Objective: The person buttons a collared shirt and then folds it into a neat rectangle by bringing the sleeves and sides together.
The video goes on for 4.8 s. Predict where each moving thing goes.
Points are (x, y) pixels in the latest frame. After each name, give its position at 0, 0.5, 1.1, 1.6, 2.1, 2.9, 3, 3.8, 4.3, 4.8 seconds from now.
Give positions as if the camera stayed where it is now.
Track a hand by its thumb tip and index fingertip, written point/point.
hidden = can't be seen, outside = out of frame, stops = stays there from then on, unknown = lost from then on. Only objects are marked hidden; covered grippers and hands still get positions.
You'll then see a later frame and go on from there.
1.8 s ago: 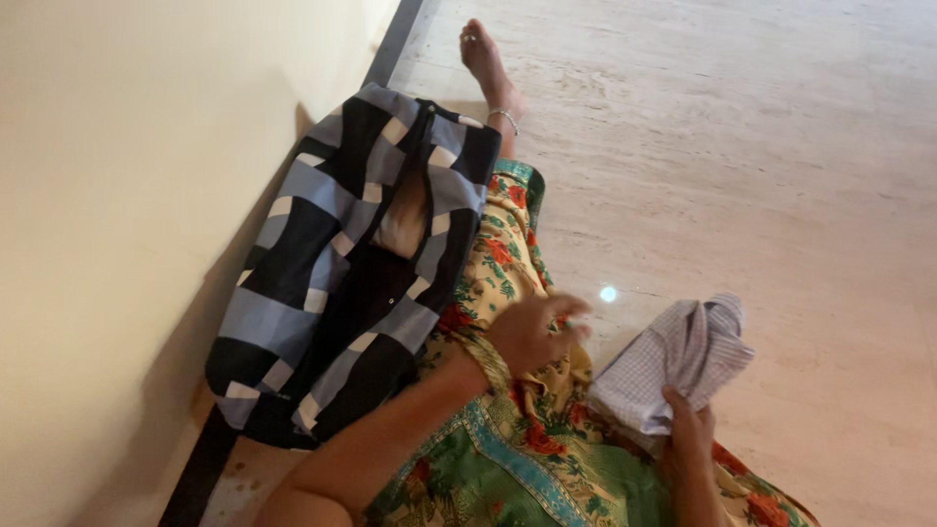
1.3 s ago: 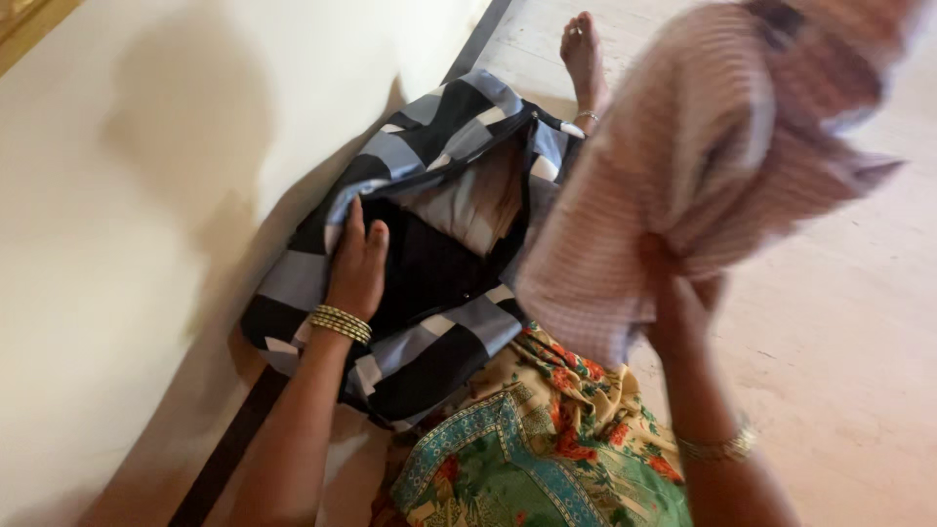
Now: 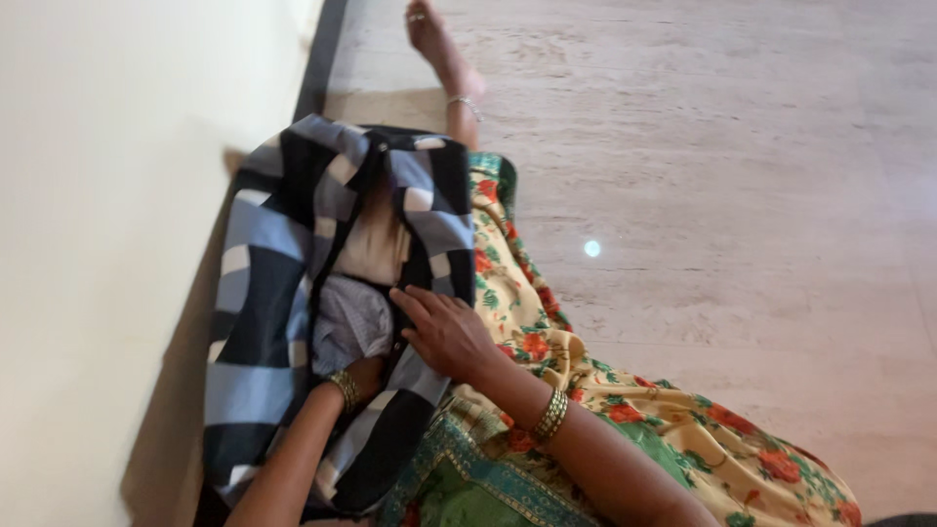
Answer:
blue-and-white checked folded shirt: (351, 325) (435, 320) stops
black, blue and white patterned zip bag: (340, 319) (415, 223) stops
cream collared button-up shirt: hidden outside outside outside (710, 360) (792, 433) (784, 385) (762, 406) (776, 298) (785, 194)
left hand: (383, 374)/(382, 368) (607, 352)/(629, 297) (702, 461)/(737, 415) (708, 456)/(723, 411) (564, 293)/(578, 299) (628, 400)/(656, 373) (613, 342)/(624, 310) (645, 273)/(639, 224) (699, 182)/(694, 124) (788, 14)/outside
right hand: (405, 335)/(395, 289) (638, 351)/(661, 319) outside outside (636, 507)/(619, 482) (773, 389)/(778, 371) (829, 403)/(828, 388) (678, 401)/(708, 328) outside unknown

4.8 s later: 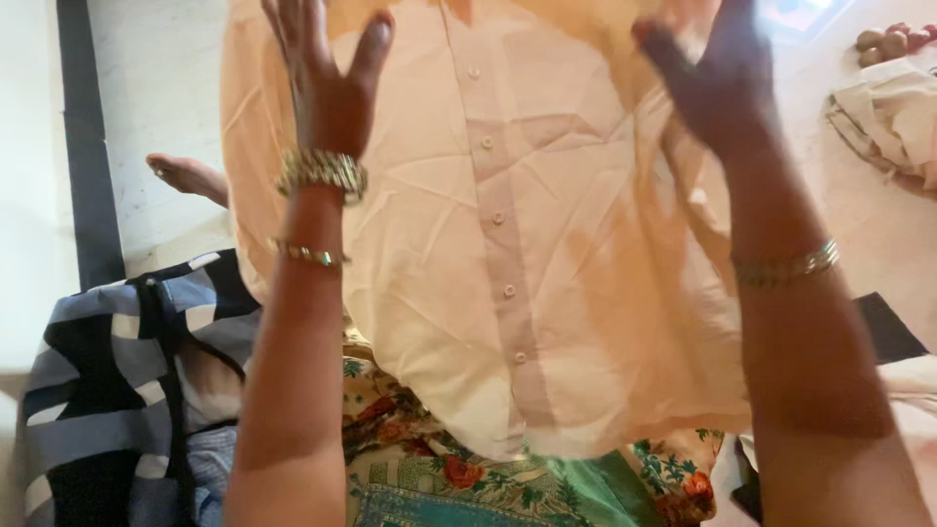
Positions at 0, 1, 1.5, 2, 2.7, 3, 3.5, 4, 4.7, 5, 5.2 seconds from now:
cream collared button-up shirt: (495, 212) (484, 289) (470, 300) (477, 321) (480, 291) (479, 290) (478, 290) (478, 293) (473, 299) stops
left hand: (395, 78)/(346, 24) (495, 425)/(498, 409) (451, 414)/(462, 421) (508, 383)/(511, 378) (499, 394)/(487, 376) (501, 391)/(495, 385) (503, 394)/(495, 393) (505, 403)/(501, 402) (496, 385)/(493, 388) stops

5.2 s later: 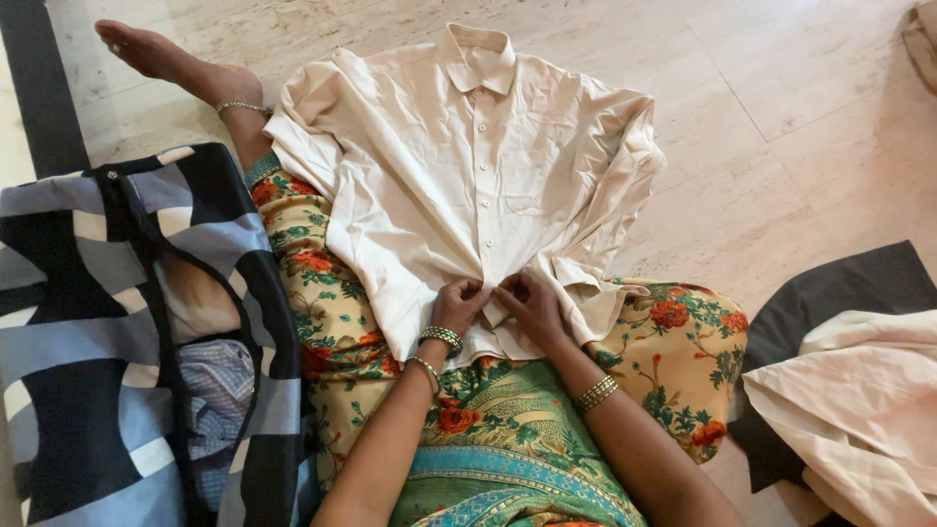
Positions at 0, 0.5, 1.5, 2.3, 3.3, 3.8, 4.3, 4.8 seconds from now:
cream collared button-up shirt: (477, 198) (474, 198) (478, 207) (471, 215) (474, 222) (471, 223) (469, 226) (475, 233)
left hand: (490, 290)/(488, 292) (492, 291)/(483, 290) (495, 289)/(496, 285) (484, 292)/(484, 292) (486, 302)/(485, 291) (477, 299)/(477, 289) (476, 302)/(482, 295) (505, 320)/(507, 317)
right hand: (497, 292)/(503, 288) (496, 298)/(501, 293) (500, 297)/(509, 295) (490, 296)/(495, 290) (494, 313)/(491, 303) (490, 318)/(484, 305) (491, 313)/(485, 303) (503, 296)/(502, 297)

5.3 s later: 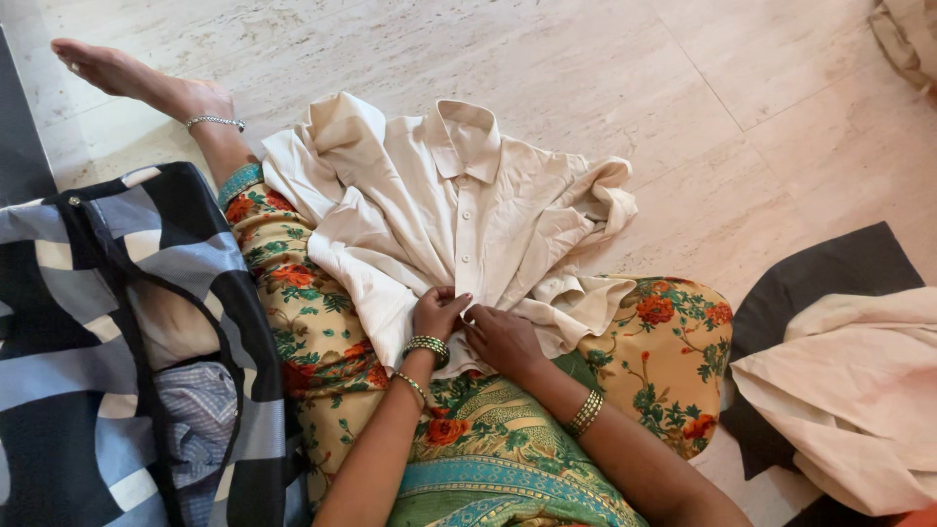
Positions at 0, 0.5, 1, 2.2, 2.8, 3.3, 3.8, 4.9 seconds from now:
left hand: (469, 294)/(458, 292) (474, 299)/(471, 303) (474, 309)/(476, 310) (471, 294)/(466, 291) (472, 282)/(475, 287) (483, 303)/(474, 305) (479, 302)/(471, 301) (473, 290)/(470, 287)
right hand: (465, 329)/(471, 319) (486, 294)/(487, 289) (486, 299)/(484, 300) (484, 304)/(481, 293) (487, 308)/(493, 302) (487, 301)/(487, 294) (487, 306)/(490, 299) (488, 308)/(484, 291)

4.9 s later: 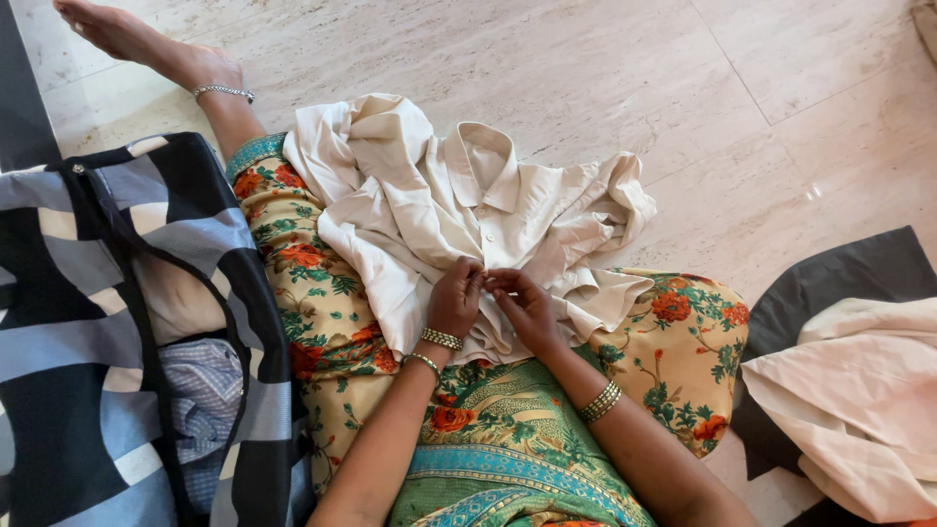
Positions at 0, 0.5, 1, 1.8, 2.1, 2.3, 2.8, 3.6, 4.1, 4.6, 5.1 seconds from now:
cream collared button-up shirt: (471, 234) (470, 237) (470, 232) (470, 236) (470, 237) (469, 239) (463, 240) (471, 250) (467, 243) (478, 245) (673, 337)
left hand: (482, 274)/(479, 271) (505, 303)/(502, 298) (479, 270)/(477, 278) (488, 288)/(479, 285) (486, 282)/(480, 282) (484, 282)/(481, 281) (458, 271)/(454, 270) (455, 222)/(464, 205) (454, 234)/(461, 209) (398, 192)/(399, 177) (419, 302)/(416, 258)
right hand: (496, 293)/(493, 275) (499, 281)/(501, 274) (482, 300)/(483, 288) (492, 289)/(501, 283) (492, 286)/(500, 281) (491, 289)/(497, 283) (477, 306)/(466, 281) (458, 355)/(466, 346) (520, 233)/(500, 200) (612, 206)/(623, 196) outside

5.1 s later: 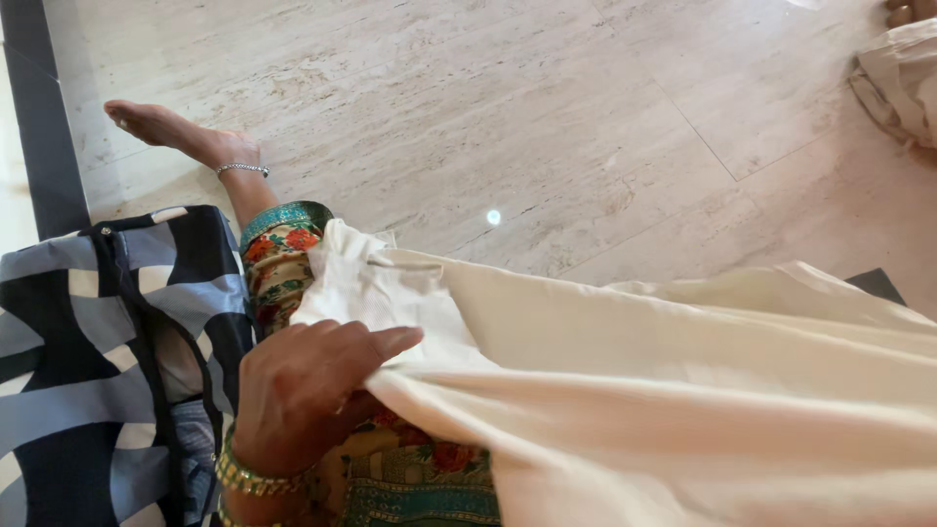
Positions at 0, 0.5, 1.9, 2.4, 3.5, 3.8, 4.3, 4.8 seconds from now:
cream collared button-up shirt: (630, 388) (552, 313) (479, 175) (481, 215) (479, 205) (486, 207) (493, 223) (501, 218)
left hand: (400, 368)/(396, 329) (289, 178)/(300, 181) (409, 278)/(426, 275) (431, 387)/(444, 379) (481, 325)/(484, 317) (463, 339)/(457, 320) (475, 356)/(470, 336) (476, 363)/(476, 346)
right hand: (860, 228)/outside (806, 56)/outside (594, 276)/(588, 270) (579, 360)/(577, 345) (524, 314)/(526, 301) (528, 305)/(526, 295) (512, 317)/(522, 304) (496, 321)/(505, 318)

